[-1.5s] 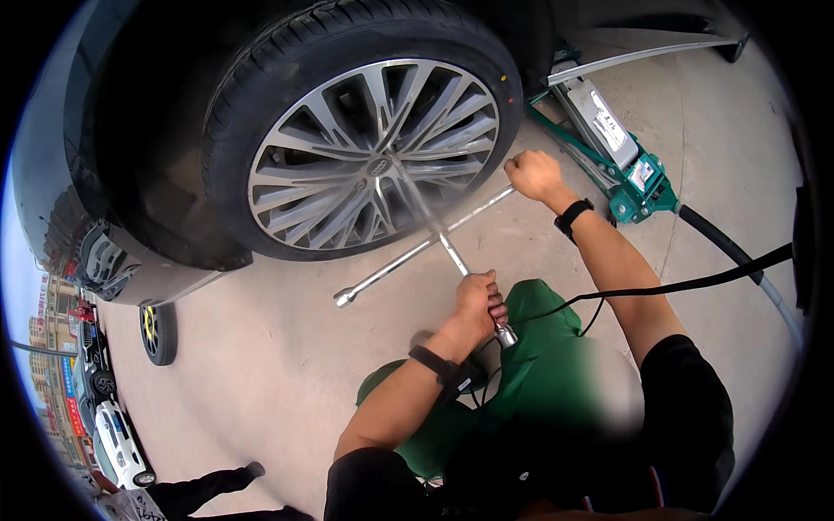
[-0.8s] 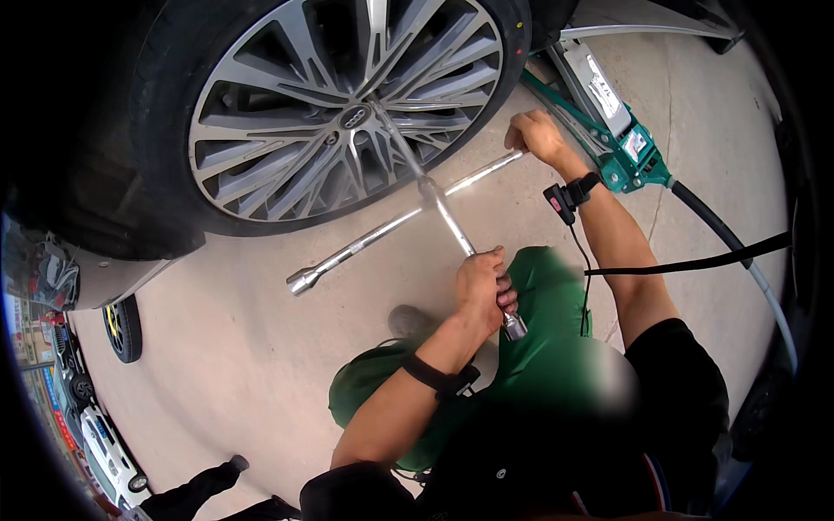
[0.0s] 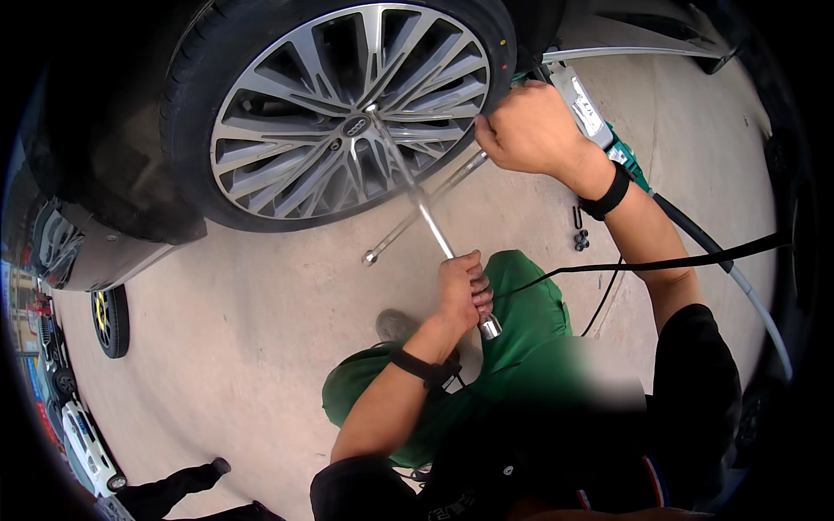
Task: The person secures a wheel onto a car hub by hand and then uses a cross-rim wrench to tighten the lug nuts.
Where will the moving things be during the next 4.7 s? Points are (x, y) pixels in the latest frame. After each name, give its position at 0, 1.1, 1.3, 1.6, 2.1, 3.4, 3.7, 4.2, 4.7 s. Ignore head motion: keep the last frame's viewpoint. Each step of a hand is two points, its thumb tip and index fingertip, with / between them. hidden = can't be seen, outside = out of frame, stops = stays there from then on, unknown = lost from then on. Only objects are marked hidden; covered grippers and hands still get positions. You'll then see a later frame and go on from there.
chrome cross lug wrench: (421, 202) (441, 185) (442, 187) (426, 192) (426, 185) (432, 206) (438, 202) stops
left hand: (476, 249)/(464, 276) (480, 231)/(470, 255) (494, 233)/(480, 257) (497, 236)/(482, 261) (501, 234)/(486, 257) (482, 253)/(468, 272) (485, 243)/(474, 263) (490, 242)/(480, 258) (493, 257)/(484, 272)
right hand: (487, 120)/(517, 131) (469, 105)/(474, 105) (495, 98)/(510, 104) (440, 62)/(477, 71) (460, 24)/(499, 34) (501, 121)/(517, 129) (511, 143)/(521, 154) (492, 137)/(500, 150) (485, 152)/(494, 173)

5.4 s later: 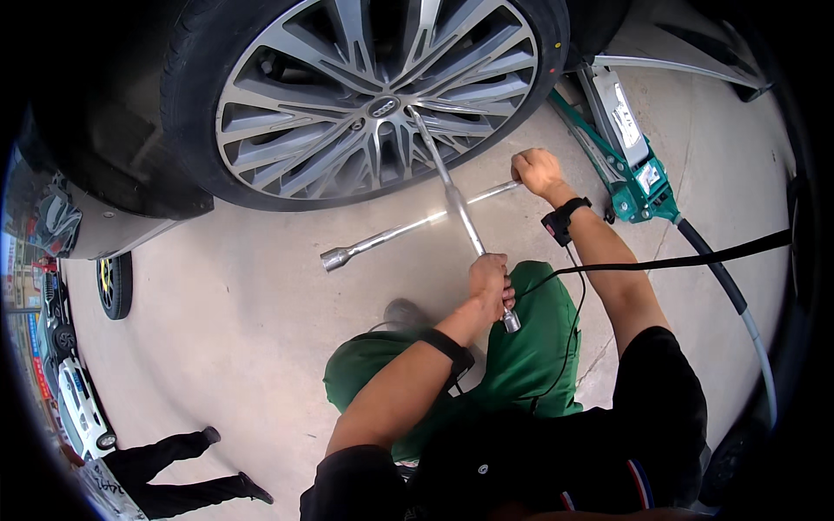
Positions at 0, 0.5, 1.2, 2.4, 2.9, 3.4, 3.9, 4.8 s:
chrome cross lug wrench: (457, 203) (437, 237) (414, 220) (430, 216) (433, 224) (422, 227) (412, 207) (405, 204)
left hand: (505, 254)/(493, 270) (485, 288)/(475, 305) (459, 270)/(445, 289) (476, 265)/(464, 281) (482, 272)/(468, 290) (487, 283)/(472, 310) (477, 262)/(457, 290) (474, 258)/(456, 284)
right hand: (516, 157)/(518, 170) (516, 187)/(527, 197) (472, 160)/(493, 164) (499, 96)/(502, 97) (499, 161)/(528, 175) (513, 147)/(540, 164) (489, 124)/(516, 141) (557, 11)/(553, 39)

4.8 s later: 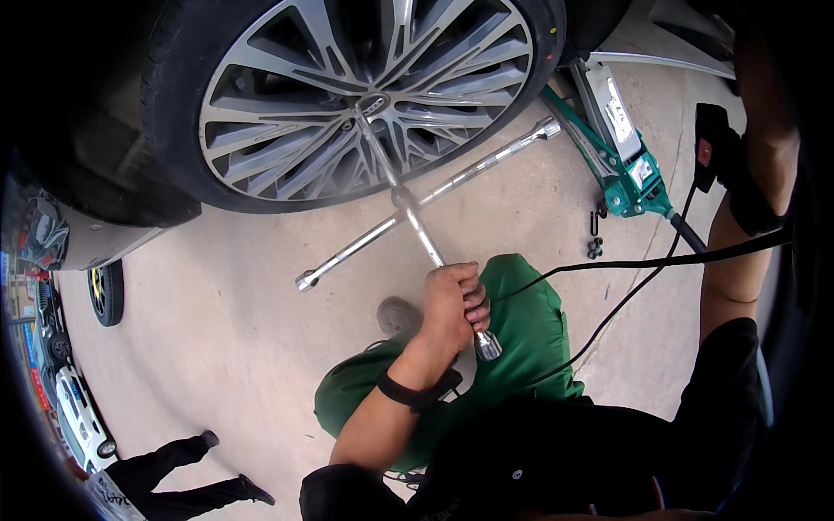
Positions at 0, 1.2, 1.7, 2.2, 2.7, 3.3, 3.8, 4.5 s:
chrome cross lug wrench: (408, 207) (437, 226) (450, 219) (450, 200) (461, 187) (451, 193) (451, 220) (458, 195)
left hand: (477, 263)/(459, 290) (491, 282)/(474, 307) (502, 280)/(482, 306) (503, 253)/(482, 278) (520, 240)/(500, 263) (514, 246)/(499, 268) (504, 274)/(486, 292) (512, 245)/(494, 262)
right hand: (586, 20)/(574, 46) (545, 151)/(557, 164) (569, 139)/(586, 156) (548, 90)/(574, 112) (531, 54)/(571, 85) (545, 102)/(572, 111) (542, 134)/(564, 149) (527, 96)/(555, 111)

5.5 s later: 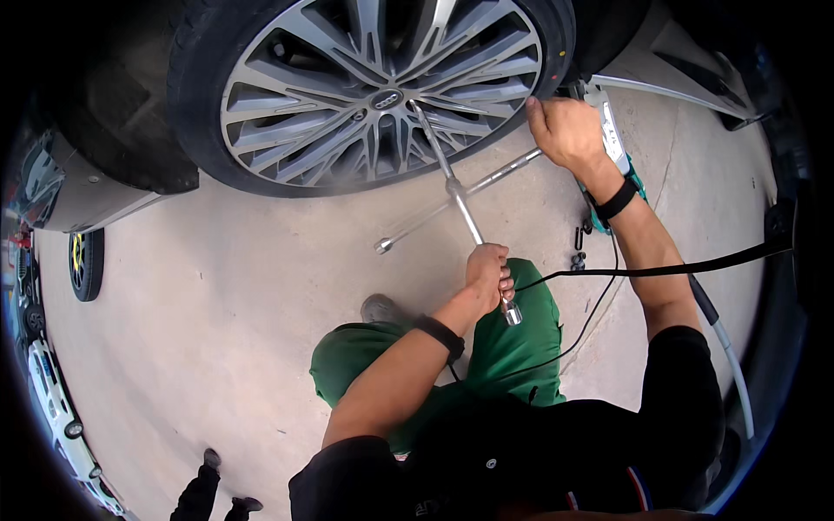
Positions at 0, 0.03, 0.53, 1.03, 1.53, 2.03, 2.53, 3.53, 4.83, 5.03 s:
chrome cross lug wrench: (457, 194) (462, 192) (427, 230) (409, 215) (409, 213) (407, 213) (406, 240) (401, 228) (399, 226) (396, 238)
left hand: (502, 244)/(487, 259) (505, 240)/(490, 255) (476, 281)/(462, 297) (458, 264)/(441, 282) (457, 262)/(440, 276) (452, 260)/(443, 274) (456, 292)/(444, 309) (451, 286)/(435, 305) (454, 271)/(440, 288) (454, 273)/(442, 289)
right hand: (529, 100)/(546, 114) (530, 103)/(547, 118) (502, 152)/(525, 164) (466, 141)/(490, 150) (509, 36)/(505, 56) (482, 150)/(501, 165) (486, 175)/(510, 189) (462, 168)/(489, 175) (430, 118)/(477, 132) (336, 106)/(409, 97)

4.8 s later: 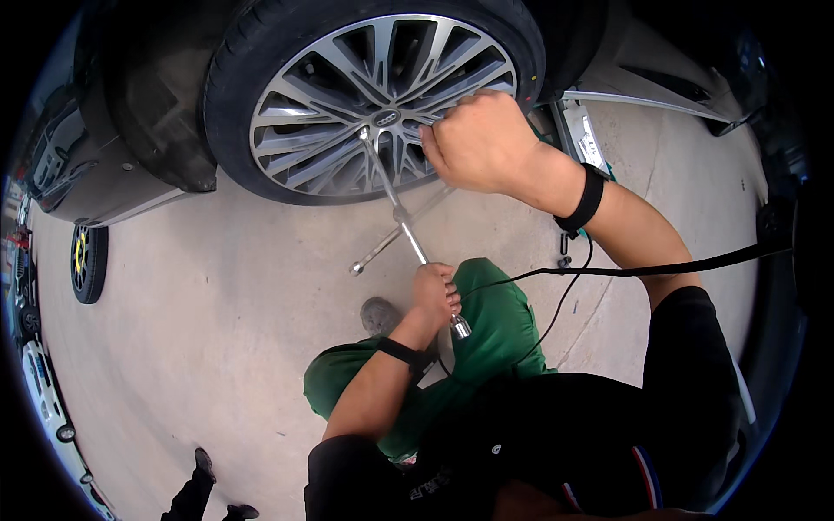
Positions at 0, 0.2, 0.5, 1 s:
right hand: (431, 133)/(466, 144) (368, 122)/(417, 119) (460, 126)/(484, 135) (467, 135)/(482, 137)

